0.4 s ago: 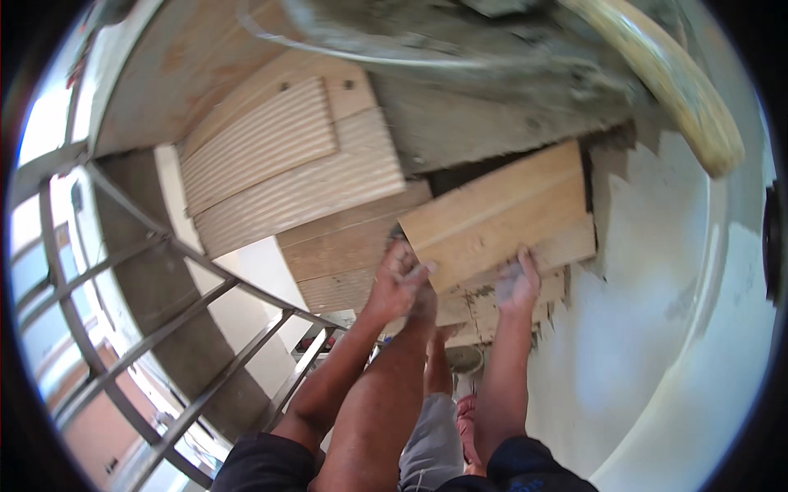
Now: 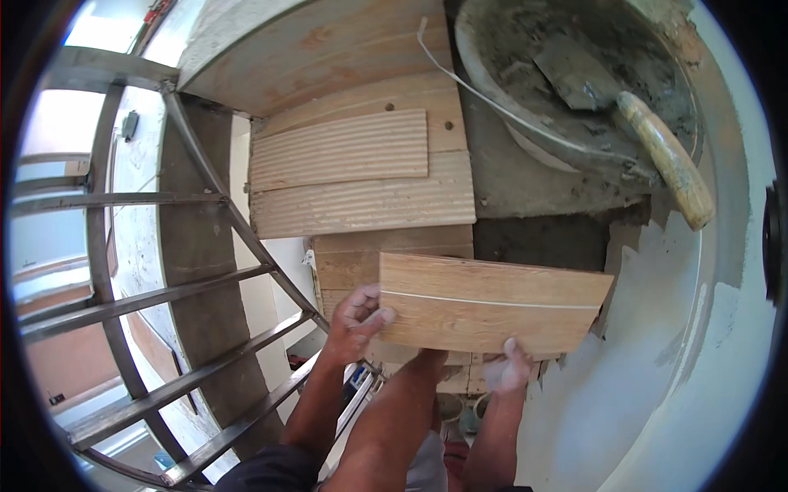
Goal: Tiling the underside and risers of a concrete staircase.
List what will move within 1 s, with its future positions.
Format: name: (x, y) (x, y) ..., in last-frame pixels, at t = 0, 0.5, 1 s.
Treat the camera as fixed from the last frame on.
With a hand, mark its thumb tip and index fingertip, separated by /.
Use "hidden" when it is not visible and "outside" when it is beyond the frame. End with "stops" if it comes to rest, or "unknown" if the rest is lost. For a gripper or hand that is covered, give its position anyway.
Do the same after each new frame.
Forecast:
wood-look rectangular tile with pale stripe: (489, 305) (375, 205) (368, 176)
left hand: (386, 312)/(386, 290) (292, 270)/(295, 260) (291, 243)/(298, 231)
right hand: (513, 341)/(520, 308) (380, 243)/(380, 229) (359, 207)/(347, 217)

